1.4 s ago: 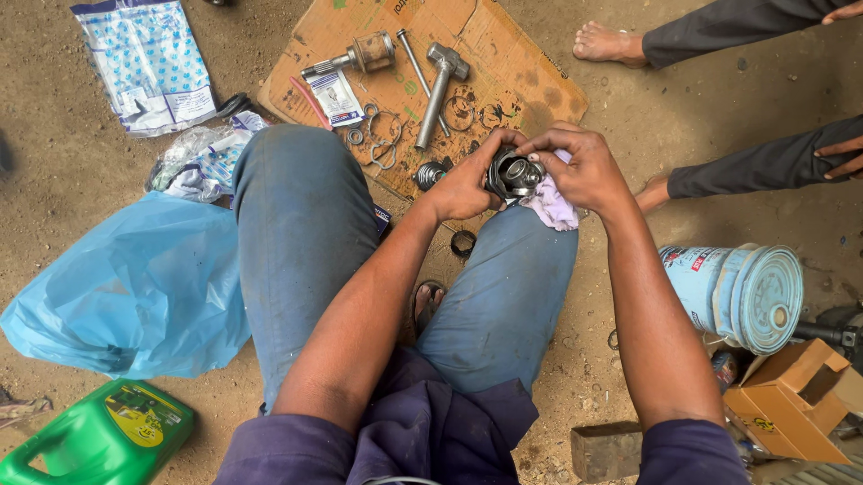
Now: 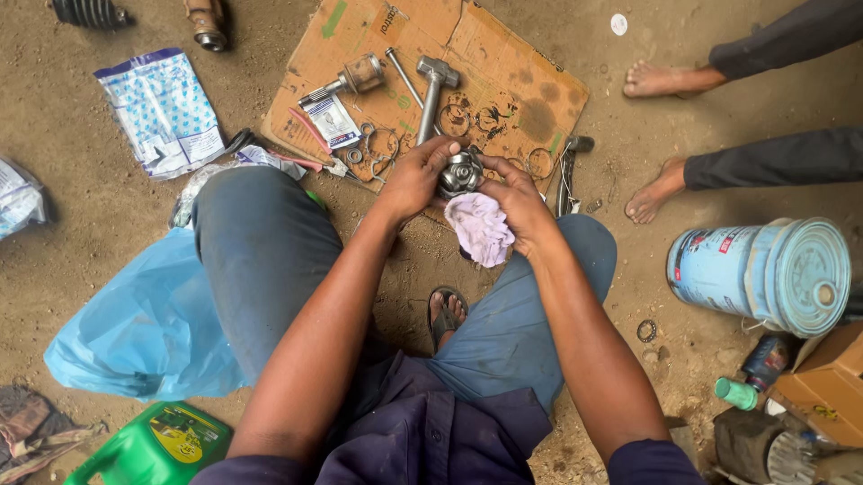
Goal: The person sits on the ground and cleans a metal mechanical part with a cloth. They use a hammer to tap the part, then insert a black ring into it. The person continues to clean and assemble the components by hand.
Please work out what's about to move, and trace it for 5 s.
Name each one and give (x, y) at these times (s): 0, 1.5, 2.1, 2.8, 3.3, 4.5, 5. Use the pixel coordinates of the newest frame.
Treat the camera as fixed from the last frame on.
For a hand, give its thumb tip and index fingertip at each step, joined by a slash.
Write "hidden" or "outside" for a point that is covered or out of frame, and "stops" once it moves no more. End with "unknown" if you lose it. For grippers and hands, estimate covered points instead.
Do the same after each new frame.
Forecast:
CV axle shaft with metal joint and black boots: (460, 172) (476, 159) (477, 160) (460, 198) (451, 196) (503, 65) (414, 62)
light purple cloth: (480, 226) (463, 215) (484, 242) (453, 259) (447, 257) hidden hidden
left hand: (452, 146)/(463, 148) (458, 146)/(471, 142) (452, 121)/(477, 143) (450, 174)/(466, 179) (444, 160)/(461, 173) (487, 100)/(469, 74) unknown
right hand: (479, 181)/(472, 159) (472, 161)/(464, 142) (479, 188)/(478, 151) (459, 217)/(470, 190) (454, 211)/(464, 182) (672, 169)/(675, 161) (610, 229)/(607, 228)

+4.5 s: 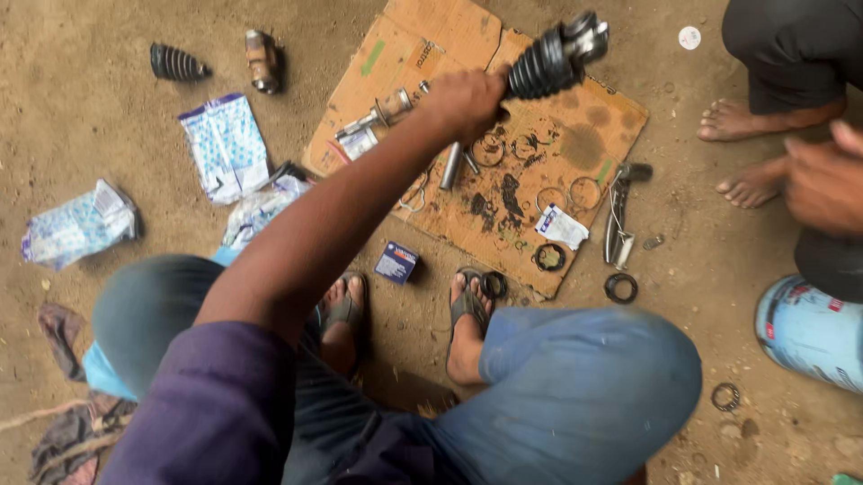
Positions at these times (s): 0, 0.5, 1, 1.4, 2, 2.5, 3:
CV axle shaft with metal joint and black boots: (510, 82) (430, 77) (370, 73) stops
light purple cloth: hidden hidden (554, 261) (559, 222) (491, 235) (426, 206) (431, 216)
black ring: (494, 284) (494, 284) (494, 284) (494, 284) (489, 298) (485, 310) (569, 266)
right hand: (723, 195)/(730, 185) (651, 255)/(650, 253) (592, 232)/(581, 227) (547, 215)/(546, 204) (504, 241)/(492, 233) (474, 301)/(479, 269) (559, 260)/(579, 234)

